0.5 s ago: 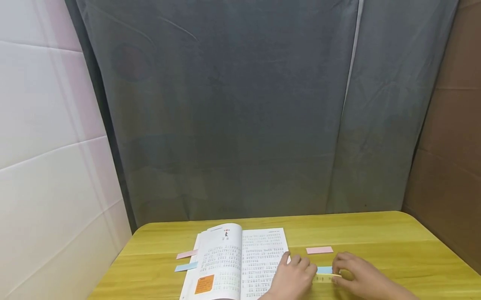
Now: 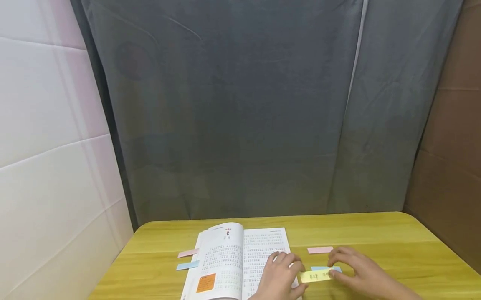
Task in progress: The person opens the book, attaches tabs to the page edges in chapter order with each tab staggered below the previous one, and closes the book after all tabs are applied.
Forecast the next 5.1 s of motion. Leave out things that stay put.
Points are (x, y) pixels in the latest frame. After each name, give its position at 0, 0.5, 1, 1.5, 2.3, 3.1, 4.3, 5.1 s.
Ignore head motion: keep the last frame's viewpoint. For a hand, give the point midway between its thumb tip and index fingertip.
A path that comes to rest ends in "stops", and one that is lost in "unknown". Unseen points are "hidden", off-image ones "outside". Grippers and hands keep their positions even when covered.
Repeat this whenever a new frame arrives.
yellow tab with handwriting: (318, 275) (315, 276) (314, 278) (312, 279) (312, 280) (316, 265) (331, 258) (335, 258)
yellow sticky tab pad: (318, 277) (315, 277) (314, 279) (312, 281) (312, 283) (319, 283) (338, 295) (338, 299)
left hand: (294, 275) (291, 278) (291, 279) (290, 279) (290, 279) (297, 281) (318, 292) (315, 297)
right hand: (318, 270) (311, 269) (312, 272) (312, 274) (312, 277) (321, 267) (337, 262) (341, 262)

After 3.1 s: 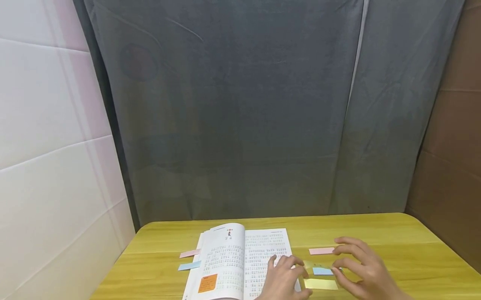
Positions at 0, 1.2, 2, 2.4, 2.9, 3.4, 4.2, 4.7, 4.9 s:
yellow tab with handwriting: (317, 266) (333, 258) (337, 258) (334, 257) (322, 260) (312, 263) (307, 271) stops
yellow sticky tab pad: (321, 284) (340, 296) outside stops
left hand: (298, 282) (320, 293) (317, 298) (307, 291) (281, 272) (269, 267) (278, 272) (283, 282) (284, 286)
right hand: (323, 268) (339, 262) (343, 263) (340, 261) (324, 258) (311, 259) (303, 265) stops

